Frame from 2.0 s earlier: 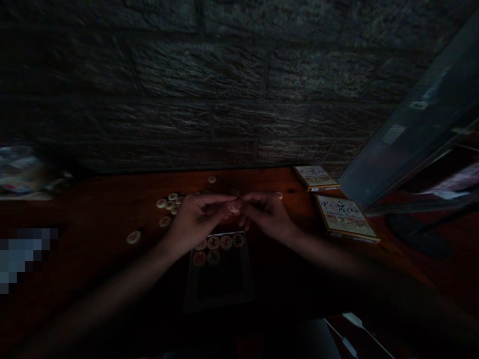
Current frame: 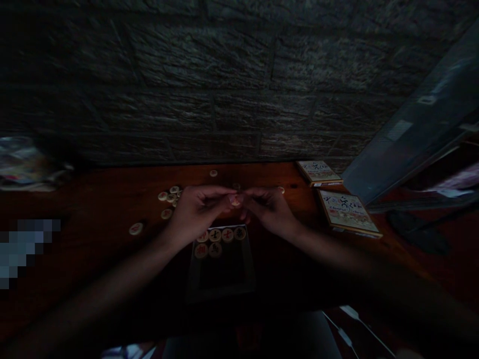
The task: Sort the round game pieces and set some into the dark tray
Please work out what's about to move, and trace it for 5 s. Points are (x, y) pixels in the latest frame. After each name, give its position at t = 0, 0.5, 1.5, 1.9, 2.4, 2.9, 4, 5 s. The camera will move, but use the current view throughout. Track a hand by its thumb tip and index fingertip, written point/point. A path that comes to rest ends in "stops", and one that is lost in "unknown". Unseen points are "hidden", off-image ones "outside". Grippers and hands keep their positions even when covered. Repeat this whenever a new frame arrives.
left hand: (240, 199)/(241, 195) (244, 211)/(247, 198) (243, 208)/(243, 202) (244, 214)/(244, 201) (239, 204)/(240, 190) (237, 201)/(240, 192) (239, 203)/(241, 190) (241, 211)/(241, 194)
right hand: (235, 199)/(234, 205) (234, 203)/(237, 204) (235, 201)/(238, 208) (233, 208)/(236, 205) (235, 204)/(234, 198) (234, 200)/(235, 201) (238, 196)/(237, 195) (235, 202)/(235, 205)

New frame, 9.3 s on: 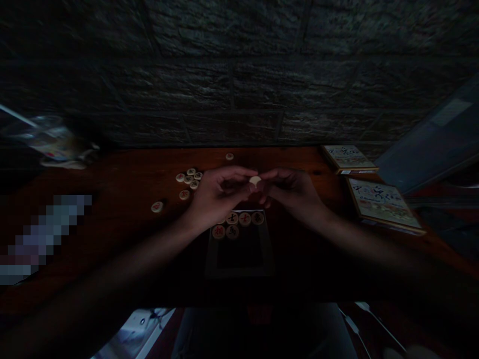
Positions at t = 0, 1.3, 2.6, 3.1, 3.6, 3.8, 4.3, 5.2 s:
round wooden game piece with red character: (255, 182) (259, 187) (255, 182) (257, 185) (247, 216) (247, 231) stops
left hand: (262, 189)/(260, 176) (263, 183)/(262, 179) (256, 179)/(257, 167) (256, 180)/(261, 168) (244, 181)/(250, 184) (246, 181)/(251, 187) stops
right hand: (255, 189)/(258, 183) (252, 199)/(257, 187) (255, 194)/(251, 180) (257, 195)/(256, 185) (253, 228)/(248, 219) (254, 237)/(249, 234) (256, 241)/(251, 242) (254, 225)/(258, 233)

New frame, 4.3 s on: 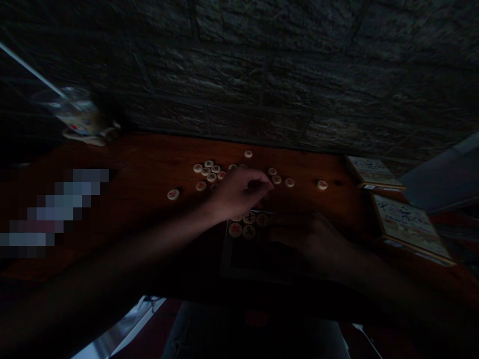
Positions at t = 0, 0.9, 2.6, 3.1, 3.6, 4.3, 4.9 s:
left hand: (271, 186)/(275, 193) (269, 185)/(274, 191) (201, 163)/(205, 168) (199, 159)/(199, 166) unknown
right hand: (272, 245)/(267, 245) (276, 229)/(278, 237) (300, 177)/(294, 177) unknown

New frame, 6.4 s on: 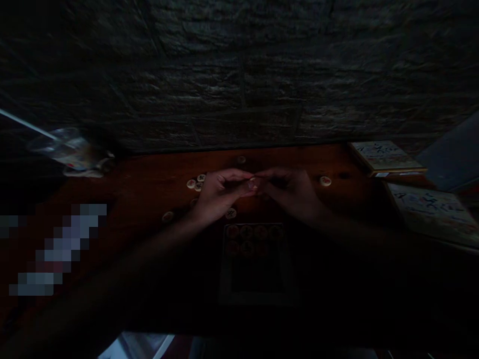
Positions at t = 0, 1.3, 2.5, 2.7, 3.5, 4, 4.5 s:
left hand: (257, 185)/(254, 179) (258, 195)/(258, 183) (260, 192)/(259, 182) (258, 187)/(258, 180) (259, 193)/(257, 182) (259, 188)/(258, 180) (256, 186)/(257, 180)
right hand: (253, 182)/(250, 181) (250, 187)/(253, 187) stops

